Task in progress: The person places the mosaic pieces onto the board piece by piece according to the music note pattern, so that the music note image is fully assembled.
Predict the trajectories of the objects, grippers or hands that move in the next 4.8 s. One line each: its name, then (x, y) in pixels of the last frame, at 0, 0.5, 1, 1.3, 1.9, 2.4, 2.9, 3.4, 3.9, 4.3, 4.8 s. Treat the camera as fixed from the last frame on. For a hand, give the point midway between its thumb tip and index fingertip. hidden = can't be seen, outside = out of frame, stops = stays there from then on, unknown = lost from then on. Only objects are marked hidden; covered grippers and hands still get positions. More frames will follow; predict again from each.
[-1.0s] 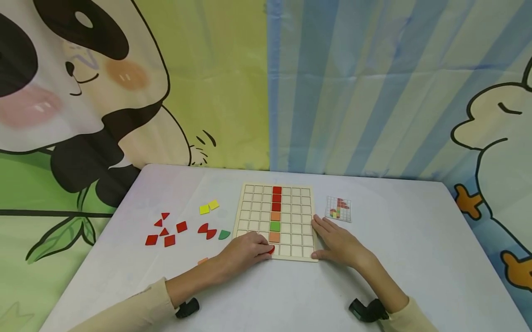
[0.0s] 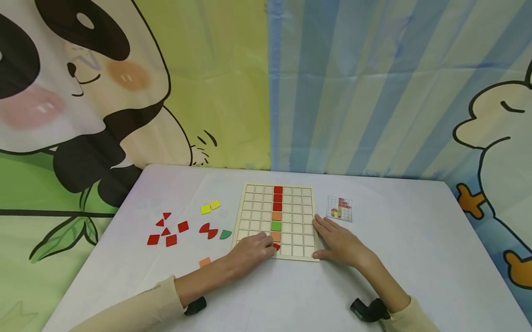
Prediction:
yellow square tile: (206, 208) (206, 208) (206, 208) (206, 208) (206, 210) (213, 211) (262, 248) stops
left hand: (271, 255) (274, 254) (257, 260) (229, 238) (205, 216) (213, 220) (260, 255) stops

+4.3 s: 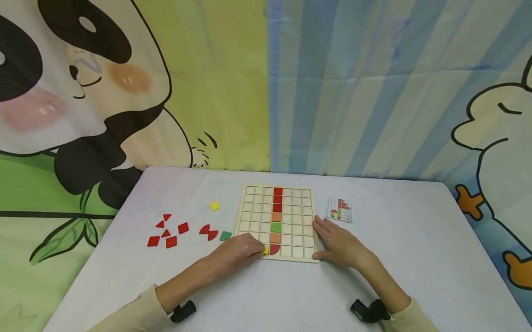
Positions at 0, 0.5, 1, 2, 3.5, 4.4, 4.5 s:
yellow square tile: (214, 207) (214, 207) (214, 207) (256, 236) (264, 237) stops
red quarter-circle tile: (212, 235) (212, 235) (212, 235) (212, 235) (212, 235) (222, 228) (233, 224)
left hand: (262, 257) (263, 258) (246, 231) (254, 240) (213, 230) (225, 234) (236, 230)

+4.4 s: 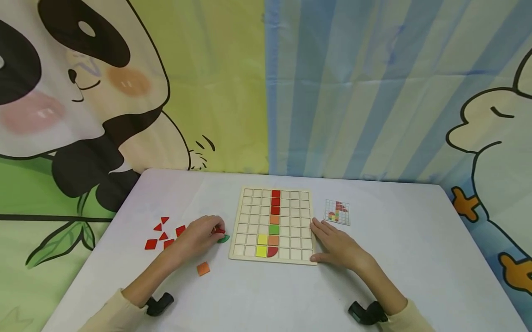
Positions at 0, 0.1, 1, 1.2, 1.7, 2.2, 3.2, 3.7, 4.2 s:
red quarter-circle tile: (219, 231) (231, 226) (263, 231) stops
left hand: (223, 237) (234, 232) (264, 229) (264, 232) (253, 237) (190, 231) (159, 223) (168, 220) (260, 195)

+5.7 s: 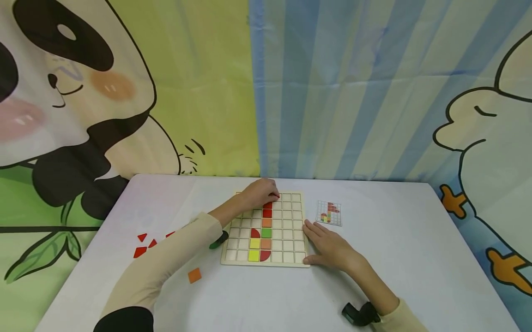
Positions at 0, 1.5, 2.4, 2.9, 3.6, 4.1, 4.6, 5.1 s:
red triangle tile: (142, 237) (142, 237) (143, 236) (151, 229) (222, 220) (216, 224) (188, 222) (188, 223)
left hand: (277, 199) (131, 249) (138, 243) (148, 236) (217, 225) (211, 230) (183, 227) (174, 236)

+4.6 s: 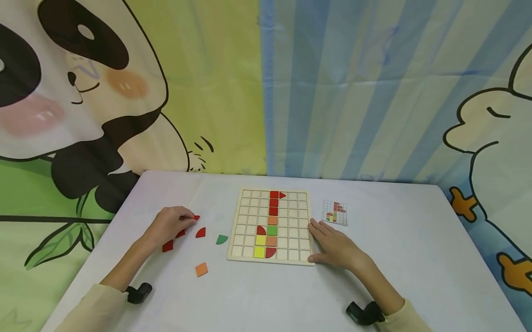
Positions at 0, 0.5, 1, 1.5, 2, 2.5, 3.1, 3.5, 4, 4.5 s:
red square tile: (180, 233) (180, 232) (180, 231) (216, 215) (281, 206) stops
left hand: (191, 222) (182, 230) (177, 238) (215, 221) (281, 213) (278, 214) (276, 208) (275, 228) (192, 259) (151, 249)

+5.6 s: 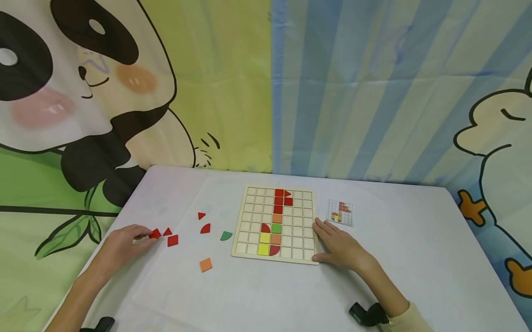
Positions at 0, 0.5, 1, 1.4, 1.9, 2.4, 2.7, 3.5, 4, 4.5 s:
red square tile: (155, 234) (194, 234) (278, 225) (289, 215) (289, 211) stops
left hand: (149, 242) (190, 241) (272, 231) (284, 222) (279, 215) (285, 232) (249, 263) (212, 262) (209, 263) (217, 246)

